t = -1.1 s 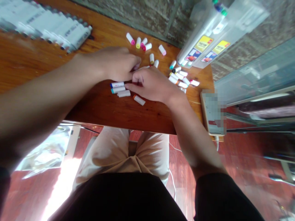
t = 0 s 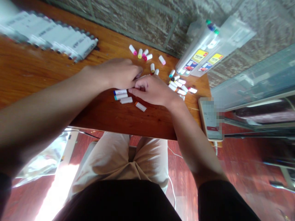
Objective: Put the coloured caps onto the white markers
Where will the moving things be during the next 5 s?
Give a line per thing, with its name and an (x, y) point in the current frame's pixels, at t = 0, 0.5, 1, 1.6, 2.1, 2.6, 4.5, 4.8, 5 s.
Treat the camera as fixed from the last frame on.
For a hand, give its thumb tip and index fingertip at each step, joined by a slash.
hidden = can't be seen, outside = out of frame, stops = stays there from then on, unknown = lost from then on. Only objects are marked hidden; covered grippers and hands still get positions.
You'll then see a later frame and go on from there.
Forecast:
white marker with red tip: (137, 80) (138, 79) (132, 87) (133, 83) (136, 74) (140, 73) (142, 77) stops
right hand: (131, 90)/(139, 97) (130, 90)/(140, 97) (126, 97)/(139, 103) (127, 89)/(142, 96) (133, 65)/(146, 89) unknown

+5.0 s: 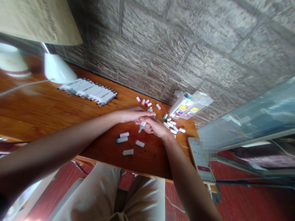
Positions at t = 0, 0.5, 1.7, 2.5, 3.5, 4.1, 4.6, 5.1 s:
left hand: (157, 115)/(152, 122) (157, 117)/(151, 123) (155, 113)/(148, 127) (157, 112)/(146, 128) unknown
right hand: (139, 118)/(141, 125) (137, 120)/(143, 126) (134, 121)/(140, 128) (134, 120)/(143, 127) (136, 117)/(146, 126) (137, 116)/(141, 126) (136, 116)/(138, 126) (130, 125)/(136, 131)

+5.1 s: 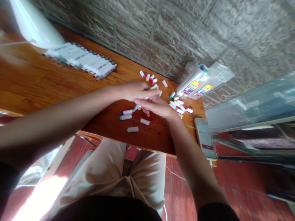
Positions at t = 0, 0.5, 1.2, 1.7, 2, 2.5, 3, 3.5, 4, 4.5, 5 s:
left hand: (161, 92)/(151, 105) (160, 93)/(147, 104) (162, 89)/(149, 106) (161, 91)/(152, 106) (161, 91)/(152, 105) (162, 91)/(153, 105) (161, 92)/(149, 104) (161, 92)/(146, 103) (160, 92)/(145, 101) (160, 92)/(141, 96) (158, 91)/(144, 100)

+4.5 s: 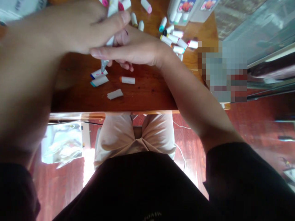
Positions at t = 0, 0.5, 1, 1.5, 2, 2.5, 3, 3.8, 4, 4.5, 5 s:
white marker with red tip: (110, 32) (112, 32) (110, 35) (110, 36) (110, 34) (110, 33) (116, 34) (114, 34) (112, 33) (113, 37) (113, 35)
left hand: (129, 9)/(113, 44) (127, 11)/(120, 49) (128, 13)/(124, 50) (128, 14)/(122, 52) (130, 15)/(117, 50) (129, 13)/(119, 50) (131, 13)/(130, 51) outside/(121, 48) (125, 0)/(121, 49) (126, 5)/(121, 49) (127, 9)/(123, 49)
right hand: (88, 52)/(108, 63) (87, 50)/(109, 65) (90, 54)/(106, 64) (88, 53)/(107, 65) (88, 55)/(108, 67) (93, 61)/(109, 67) (105, 59)/(109, 60) (88, 20)/(118, 56) (89, 28)/(123, 53) (91, 35)/(124, 52) (96, 45)/(118, 50)

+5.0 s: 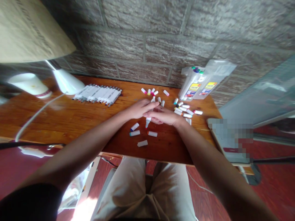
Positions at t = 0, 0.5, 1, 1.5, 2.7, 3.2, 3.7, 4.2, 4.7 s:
white marker with red tip: (150, 112) (147, 113) (152, 112) (159, 107) (156, 111) stops
left hand: (160, 104)/(153, 115) (159, 106)/(146, 117) (160, 103)/(151, 114) (166, 93)/(159, 104) (166, 98)/(155, 109) (167, 98)/(155, 108) (165, 99)/(155, 109) stops
right hand: (142, 117)/(151, 118) (138, 123)/(139, 123) (144, 119)/(149, 122) (151, 101)/(159, 114) (147, 105)/(157, 119) (146, 104)/(156, 119) (144, 107)/(154, 119) (140, 117)/(138, 112) (140, 111)/(145, 119)

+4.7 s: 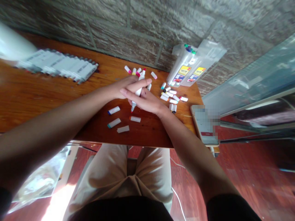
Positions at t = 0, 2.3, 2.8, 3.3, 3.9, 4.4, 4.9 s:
left hand: (151, 81)/(140, 93) (153, 89)/(140, 96) (153, 82)/(143, 96) (151, 83)/(143, 97) (149, 88)/(142, 95) (147, 93)/(143, 95) unknown

